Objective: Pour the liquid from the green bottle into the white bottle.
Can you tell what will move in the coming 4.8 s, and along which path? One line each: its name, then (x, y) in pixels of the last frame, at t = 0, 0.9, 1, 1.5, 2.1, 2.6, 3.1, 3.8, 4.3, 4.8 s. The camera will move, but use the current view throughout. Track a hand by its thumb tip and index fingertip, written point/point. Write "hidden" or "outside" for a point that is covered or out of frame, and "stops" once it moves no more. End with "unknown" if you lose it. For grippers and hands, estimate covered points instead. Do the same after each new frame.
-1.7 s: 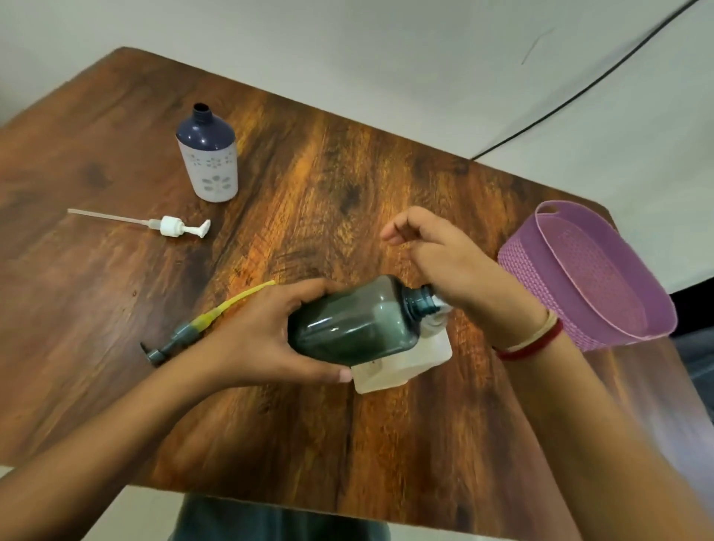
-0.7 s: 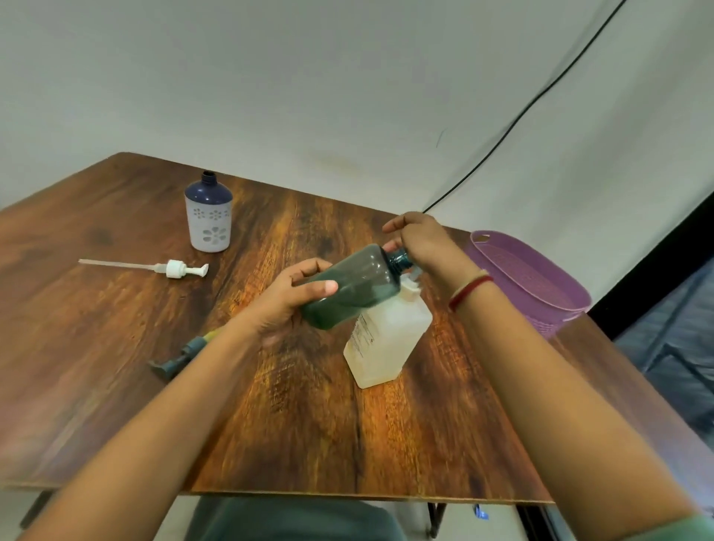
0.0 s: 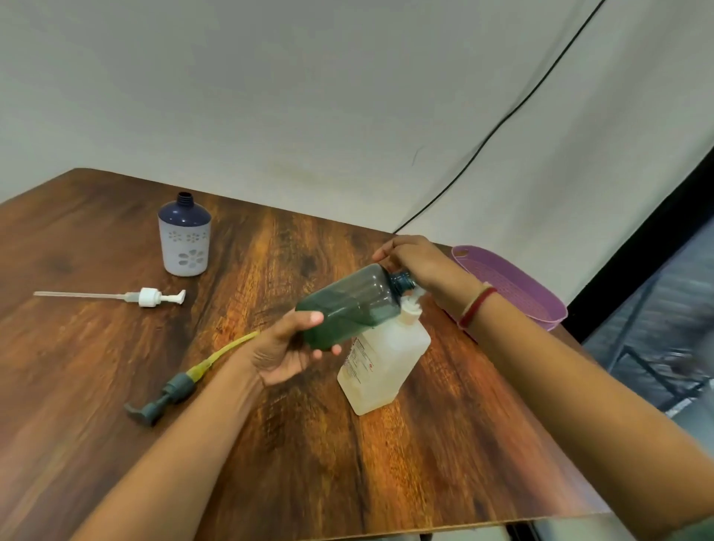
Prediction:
left hand: (324, 326)/(346, 306) (319, 312)/(345, 302) (324, 319)/(347, 303) stops
right hand: (392, 252)/(376, 260) (389, 258)/(378, 268) (388, 260)/(378, 273) (384, 257)/(373, 268) (382, 260)/(371, 269) (390, 254)/(378, 254) (383, 268)/(375, 258) (385, 265)/(375, 260) (389, 271)/(378, 262) (389, 270)/(377, 265)

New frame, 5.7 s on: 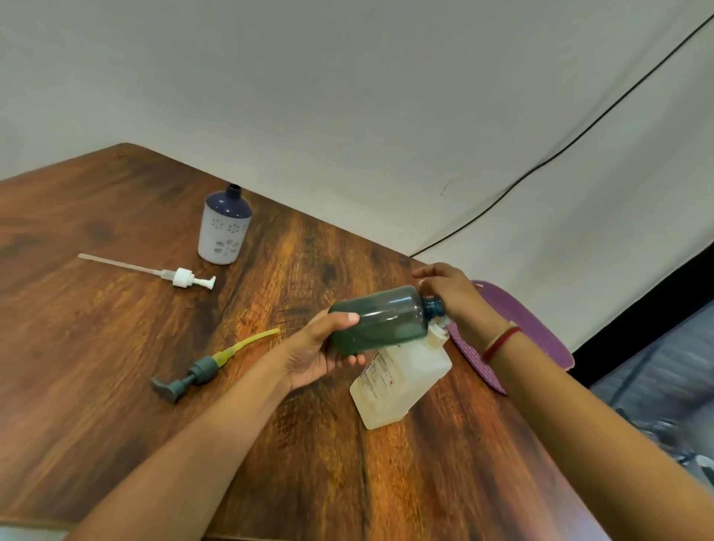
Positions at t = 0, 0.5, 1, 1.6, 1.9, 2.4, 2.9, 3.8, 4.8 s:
right hand: (420, 283)/(411, 277) (421, 271)/(426, 258) (420, 269)/(416, 265) (418, 273)/(411, 277) (423, 278)/(413, 276) (416, 270)/(412, 273) (414, 272)/(413, 273) (415, 280)/(404, 286) (421, 286)/(409, 285)

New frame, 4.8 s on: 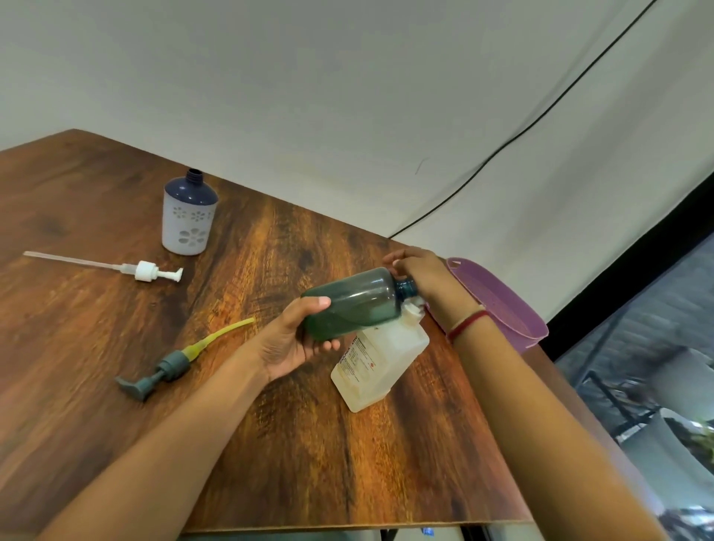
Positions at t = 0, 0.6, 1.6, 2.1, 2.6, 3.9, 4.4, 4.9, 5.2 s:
dark green translucent bottle: (355, 303) (357, 302) (358, 303) (356, 304) (358, 303) (336, 293) (364, 317) (448, 362) (485, 379)
left hand: (330, 306)/(347, 299) (335, 307)/(349, 299) (339, 311)/(353, 299) (340, 313)/(350, 297) (338, 311)/(353, 299) (306, 302)/(336, 291) (335, 326)/(360, 309) (423, 365)/(416, 344) (386, 339)/(371, 335)
right hand: (396, 266)/(384, 265) (395, 259)/(384, 263) (395, 261)/(387, 271) (397, 261)/(387, 269) (390, 268)/(385, 279) (480, 217)/(449, 225) (411, 351)/(442, 304) (432, 386)/(460, 333) (462, 403)/(499, 346)

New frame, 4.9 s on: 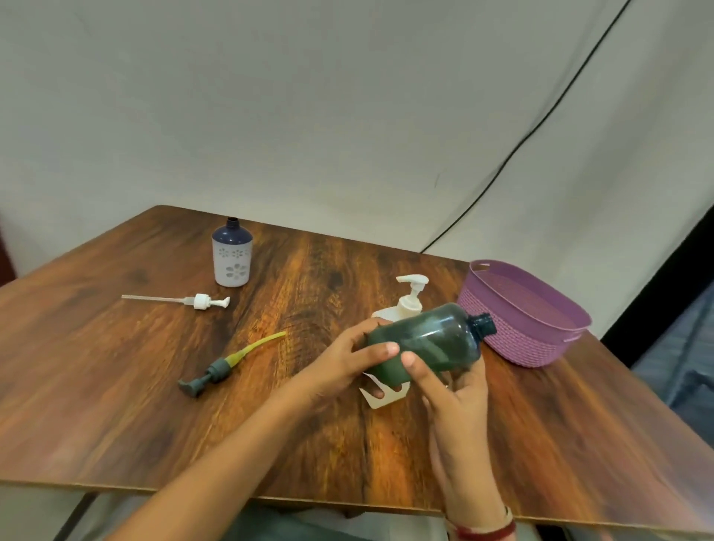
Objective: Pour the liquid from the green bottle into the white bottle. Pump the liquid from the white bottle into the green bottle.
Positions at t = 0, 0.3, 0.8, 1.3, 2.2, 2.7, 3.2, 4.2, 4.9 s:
dark green translucent bottle: (427, 344) (461, 356) (462, 396) (423, 397) (385, 385) (369, 358) (383, 335) (380, 330) (382, 328)
white pump bottle with label: (392, 350) (392, 350) (390, 350) (329, 336) stops
left hand: (400, 346)/(407, 333) (371, 329)/(366, 329) (416, 352)/(385, 301) (371, 339)/(312, 291) (375, 263)/(356, 291) (334, 205)/(346, 265) (388, 243)/(359, 268) (380, 265)/(359, 288) (380, 266)/(360, 287)
right hand: (402, 361)/(439, 318) (434, 376)/(478, 326) (435, 409)/(479, 369) (399, 412)/(440, 371) (351, 410)/(396, 359) (342, 375)/(377, 324) (361, 348)/(397, 300) (365, 338)/(387, 300) (366, 333)/(387, 294)

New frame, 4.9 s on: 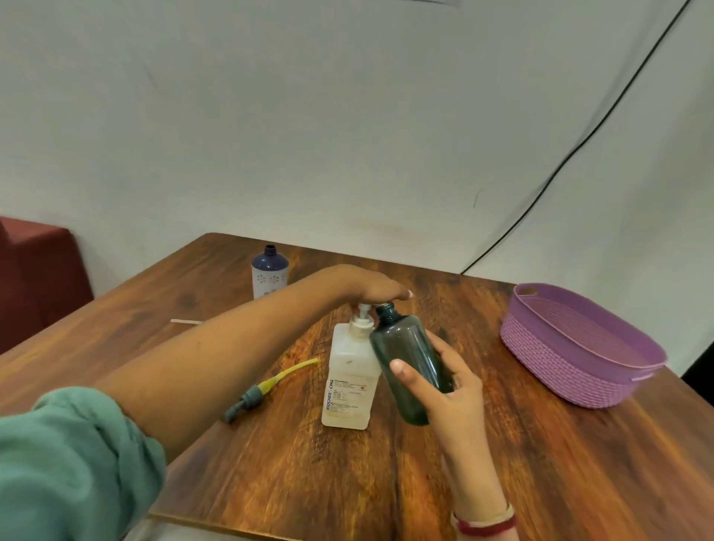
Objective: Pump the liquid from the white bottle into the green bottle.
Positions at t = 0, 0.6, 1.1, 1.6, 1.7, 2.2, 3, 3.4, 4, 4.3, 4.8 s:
right hand: (392, 370)/(416, 327) (402, 369)/(414, 324) (387, 363)/(415, 330) (399, 367)/(417, 340) (398, 363)/(419, 337) (398, 350)/(416, 329) (403, 351)/(415, 332) (404, 353)/(414, 333) (405, 349)/(415, 330) (406, 352)/(414, 333) (401, 350)/(413, 331)

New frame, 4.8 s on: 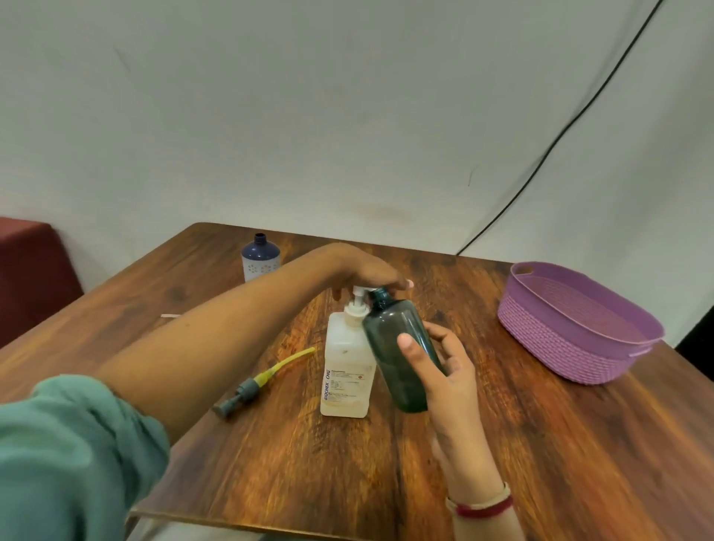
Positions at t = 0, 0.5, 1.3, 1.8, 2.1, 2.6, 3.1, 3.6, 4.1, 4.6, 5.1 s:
left hand: (414, 284)/(397, 312) (407, 276)/(394, 302) (417, 276)/(393, 299) (403, 287)/(393, 306) (410, 282)/(393, 302) (395, 284)/(391, 301) (402, 287)/(391, 303) (415, 275)/(389, 296) (418, 270)/(396, 270) (411, 275)/(398, 306) (416, 279)/(398, 310)

